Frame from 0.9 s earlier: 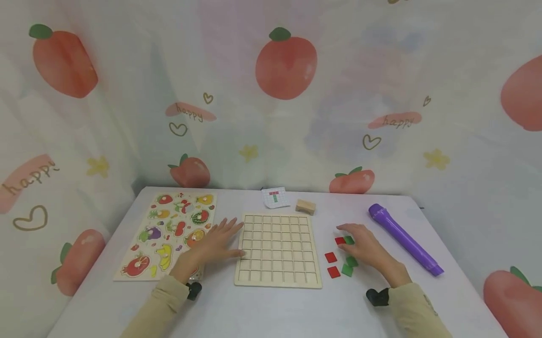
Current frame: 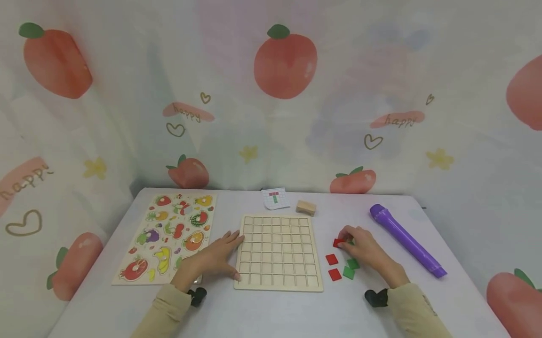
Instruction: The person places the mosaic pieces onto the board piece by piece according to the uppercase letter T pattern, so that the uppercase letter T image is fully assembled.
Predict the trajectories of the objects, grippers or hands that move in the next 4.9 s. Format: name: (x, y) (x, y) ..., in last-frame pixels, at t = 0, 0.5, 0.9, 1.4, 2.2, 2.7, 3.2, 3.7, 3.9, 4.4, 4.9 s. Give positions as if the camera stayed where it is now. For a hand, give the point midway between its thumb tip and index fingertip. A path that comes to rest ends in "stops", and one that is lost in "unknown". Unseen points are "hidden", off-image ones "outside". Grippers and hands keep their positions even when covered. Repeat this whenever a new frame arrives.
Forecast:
red square mosaic tile: (338, 243) (322, 238) (306, 234) (292, 229) (273, 226) (267, 227) stops
right hand: (347, 242) (331, 234) (317, 230) (304, 227) (283, 225) (278, 226) (279, 227) (292, 228) (299, 231) (318, 239) (333, 250)

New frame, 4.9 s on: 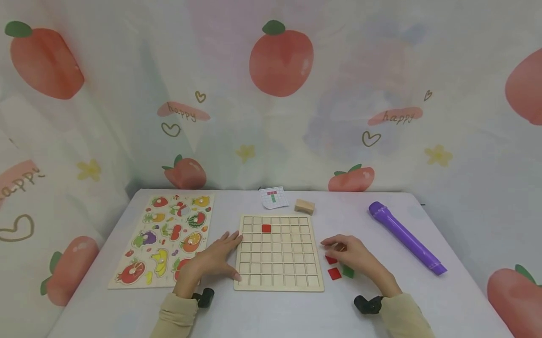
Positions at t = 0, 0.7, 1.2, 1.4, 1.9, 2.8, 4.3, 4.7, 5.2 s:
red square mosaic tile: (331, 259) (331, 258) (327, 255) (326, 252) (310, 245) (284, 230) (276, 229) stops
right hand: (333, 249) (339, 258) (335, 253) (332, 247) (319, 240) (295, 227) (296, 229) (312, 237) (332, 253)

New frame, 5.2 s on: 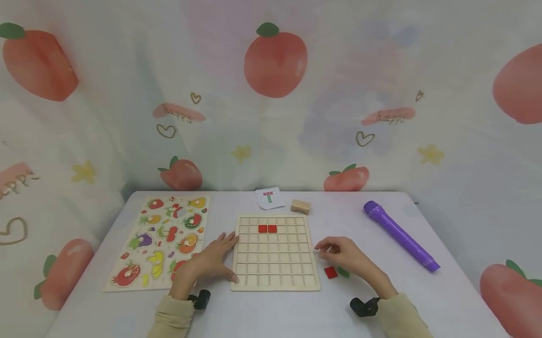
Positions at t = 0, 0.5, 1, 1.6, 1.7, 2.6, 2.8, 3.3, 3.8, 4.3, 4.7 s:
red square mosaic tile: (330, 272) (330, 272) (330, 271) (322, 260) (320, 257) (292, 230) (289, 228) (282, 227) stops
right hand: (328, 252) (338, 267) (338, 271) (331, 257) (330, 252) (304, 228) (301, 226) (293, 225) (292, 226) (293, 227) (298, 226)

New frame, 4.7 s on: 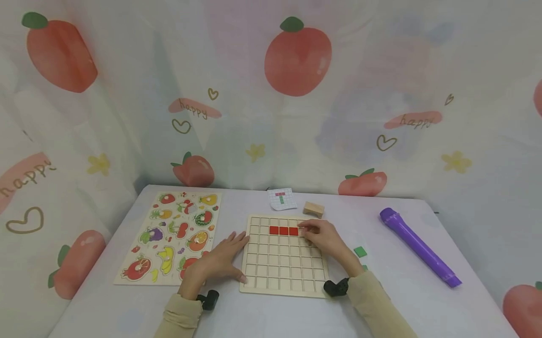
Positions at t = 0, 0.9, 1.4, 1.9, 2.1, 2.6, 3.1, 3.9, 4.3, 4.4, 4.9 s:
green square mosaic tile: (360, 252) (360, 252) (360, 252) (360, 252) (360, 252) (360, 251) (362, 251) (344, 241) (333, 241) (326, 240) (304, 239)
right hand: (310, 230) (344, 236) (361, 236) (374, 244) (373, 247) (369, 249) (371, 248) (355, 241) (345, 239) (339, 239) (317, 238)

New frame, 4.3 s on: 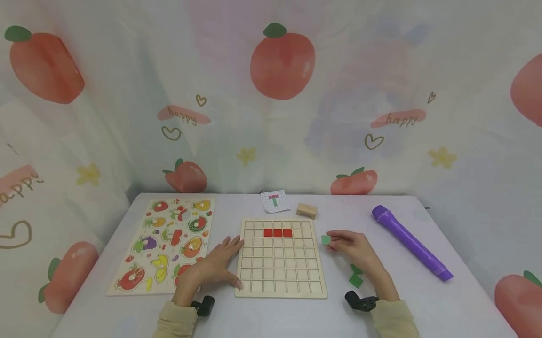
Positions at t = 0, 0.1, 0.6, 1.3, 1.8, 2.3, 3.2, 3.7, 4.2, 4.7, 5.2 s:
green square mosaic tile: (326, 240) (320, 240) (298, 240) (283, 241) (278, 241) stops
right hand: (338, 238) (332, 238) (311, 238) (294, 238) (289, 238) (289, 238) (299, 241) (325, 252) (347, 265) (364, 270) (367, 267)

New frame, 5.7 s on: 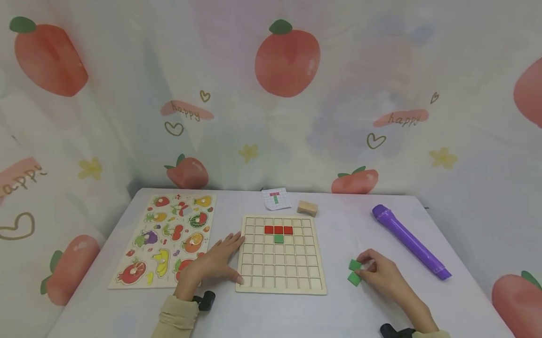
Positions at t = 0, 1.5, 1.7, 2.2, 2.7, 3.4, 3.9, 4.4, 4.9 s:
green square mosaic tile: (355, 266) (303, 248) (298, 246) (284, 245) (279, 246) stops
right hand: (365, 265) (315, 245) (309, 243) (295, 244) (289, 246) (294, 246) (306, 251) (323, 259) (343, 266)

